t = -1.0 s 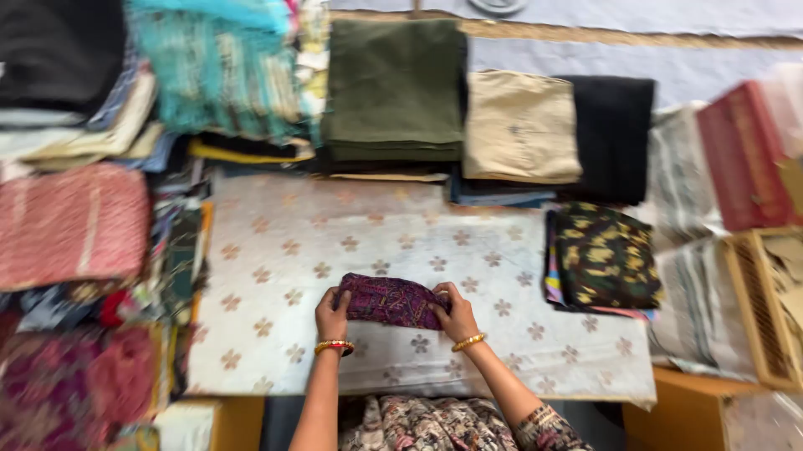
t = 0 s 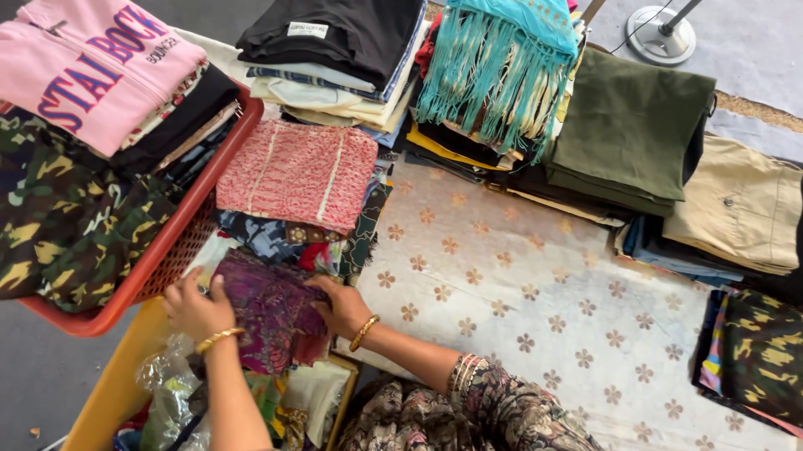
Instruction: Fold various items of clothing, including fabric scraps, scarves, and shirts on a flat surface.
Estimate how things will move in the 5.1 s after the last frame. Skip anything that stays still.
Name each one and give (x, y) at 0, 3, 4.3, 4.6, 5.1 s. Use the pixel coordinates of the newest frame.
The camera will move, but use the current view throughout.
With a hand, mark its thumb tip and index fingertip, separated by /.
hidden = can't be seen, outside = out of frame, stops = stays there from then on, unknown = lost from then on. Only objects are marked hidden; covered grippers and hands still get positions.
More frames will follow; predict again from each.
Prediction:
purple patterned cloth: (270, 304) (264, 273) stops
green and yellow marbled cloth: hidden hidden (495, 312) (553, 336) (537, 328)
right hand: (313, 307)/(306, 285) (490, 347)/(486, 338) (555, 370)/(563, 337) (574, 359)/(577, 341) (579, 318)/(579, 307)

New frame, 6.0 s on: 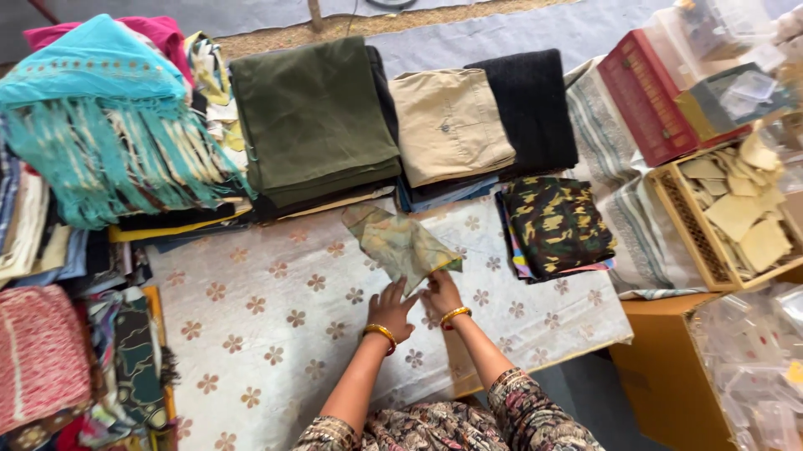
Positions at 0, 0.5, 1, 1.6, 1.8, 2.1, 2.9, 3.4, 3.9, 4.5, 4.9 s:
green and yellow marbled cloth: (404, 246) (381, 260) (357, 280) (360, 281) (386, 297) (394, 304) (386, 296) stops
left hand: (410, 324)/(414, 287) (360, 305)/(364, 291) (329, 346)/(340, 325) (350, 345)/(351, 337) (358, 347)/(354, 341) (354, 329)/(350, 325) (344, 314)/(328, 288) (388, 315)/(395, 292) (385, 321)/(378, 291) (352, 316)/(345, 293) (350, 327)/(335, 303)
right hand: (422, 289)/(427, 275) (423, 299)/(420, 275) (422, 316)/(414, 310) (411, 302)/(408, 298) (441, 317)/(438, 312) (442, 311)/(440, 302) (429, 284)/(434, 274) (424, 286)/(426, 279) (375, 314)/(372, 285) (402, 300)/(402, 271) (402, 301)/(399, 274)

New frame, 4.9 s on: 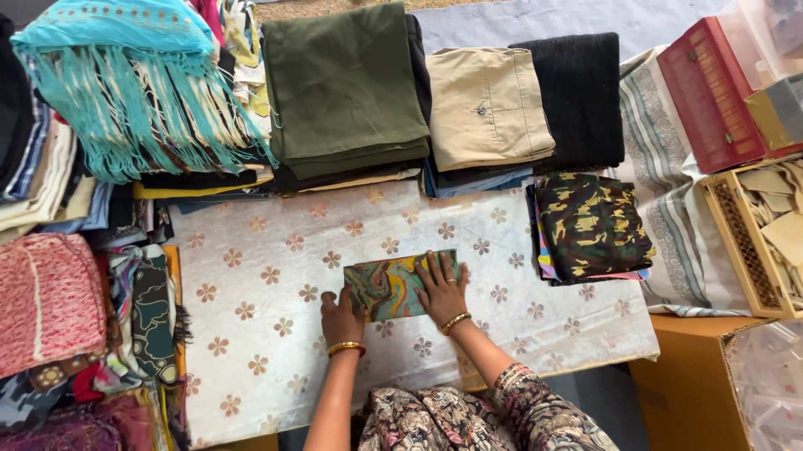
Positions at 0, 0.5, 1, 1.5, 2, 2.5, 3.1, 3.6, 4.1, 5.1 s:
green and yellow marbled cloth: (399, 286) (400, 286) (417, 280) (429, 271) (434, 273) (432, 273) (434, 276) (426, 290) (414, 293) (305, 328)
left hand: (361, 311)/(348, 285) (360, 309)/(337, 286) (388, 293)/(376, 277) (444, 291)/(435, 269) (437, 305)/(441, 276) (437, 312)/(441, 278) (424, 300)/(401, 280) (413, 307)/(378, 304) (403, 316)/(391, 295) outside/(106, 423)
right hand: (416, 290)/(415, 263) (388, 316)/(377, 289) (410, 312)/(402, 296) (441, 277)/(439, 267) (453, 280)/(457, 267) (454, 287)/(467, 252) (445, 289)/(459, 261) (435, 304)/(451, 285) (422, 310)/(441, 291) (306, 337)/(307, 327)

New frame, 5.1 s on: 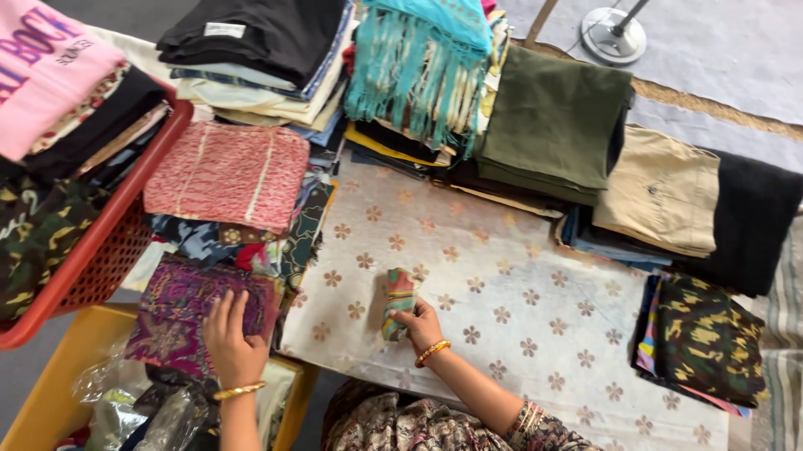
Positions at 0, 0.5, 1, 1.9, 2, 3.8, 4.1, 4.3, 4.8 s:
purple patterned cloth: (203, 298) (205, 301) (199, 312) (130, 311) (138, 312) (190, 313) stops
green and yellow marbled cloth: (398, 303) (358, 314) (266, 316) (227, 307) (226, 306) (218, 283) stops
left hand: (243, 333)/(244, 298) (243, 313)/(245, 299) (168, 315)/(175, 320) (87, 342)/(87, 312) (112, 334)/(116, 311) unknown
right hand: (393, 312)/(396, 304) (355, 325)/(355, 311) (259, 325)/(267, 309) (229, 320)/(231, 281) (229, 316)/(231, 282) (463, 346)/(457, 331) (465, 352)/(462, 334) (473, 355)/(469, 340) (497, 363)/(494, 345)

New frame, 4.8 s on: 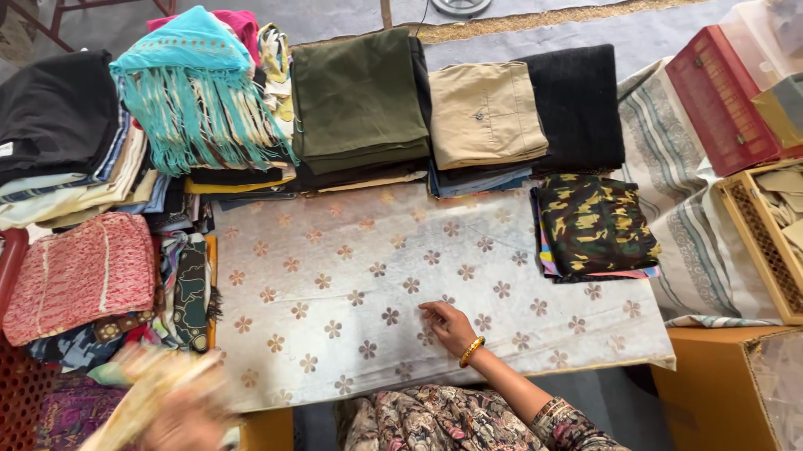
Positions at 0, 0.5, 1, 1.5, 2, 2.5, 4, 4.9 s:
mustard and white floral cloth: (153, 395) (428, 260) (402, 267) (409, 246) (412, 248) (409, 260) (398, 263) (362, 264)
left hand: (250, 440)/(248, 421) (345, 298)/(338, 298) (364, 308)/(362, 285) (399, 274)/(397, 245) (388, 253)/(384, 249) (370, 311)/(377, 290) (335, 302)/(338, 295) (314, 328)/(312, 321)
right hand: (432, 321)/(422, 307) (449, 312)/(448, 304) (467, 305)/(468, 284) (434, 309)/(431, 291) (446, 303)/(450, 290) (467, 282)/(459, 277) (466, 286)/(467, 285) (435, 290)/(432, 287)

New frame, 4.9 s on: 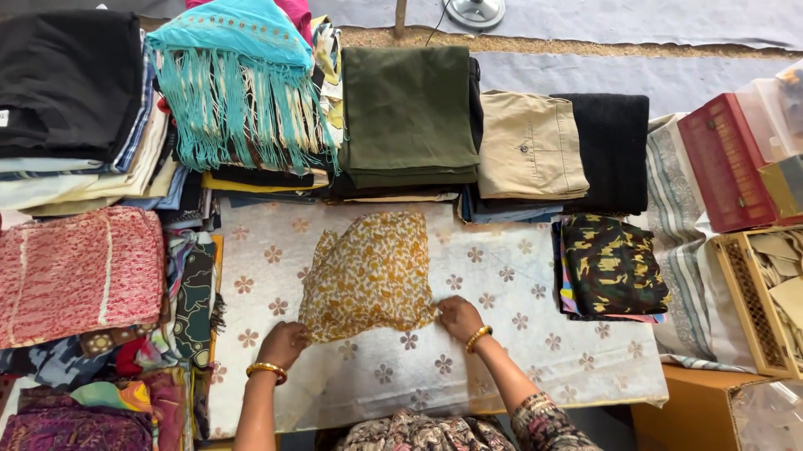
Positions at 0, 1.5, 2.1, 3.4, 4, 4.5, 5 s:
mustard and white floral cloth: (369, 278) (378, 267) (380, 265) (386, 229) (370, 268) (374, 273) (374, 273)
left hand: (307, 342)/(306, 333) (327, 263)/(326, 259) (318, 257)/(314, 257) (315, 237)/(318, 230) (306, 306)/(311, 297) (371, 271)/(374, 251) (345, 274)/(330, 249)
right hand: (442, 314)/(439, 309) (426, 225)/(421, 220) (446, 229)/(450, 228) (467, 230)/(467, 226) (445, 289)/(441, 286) (378, 270)/(373, 254) (407, 266)/(416, 239)

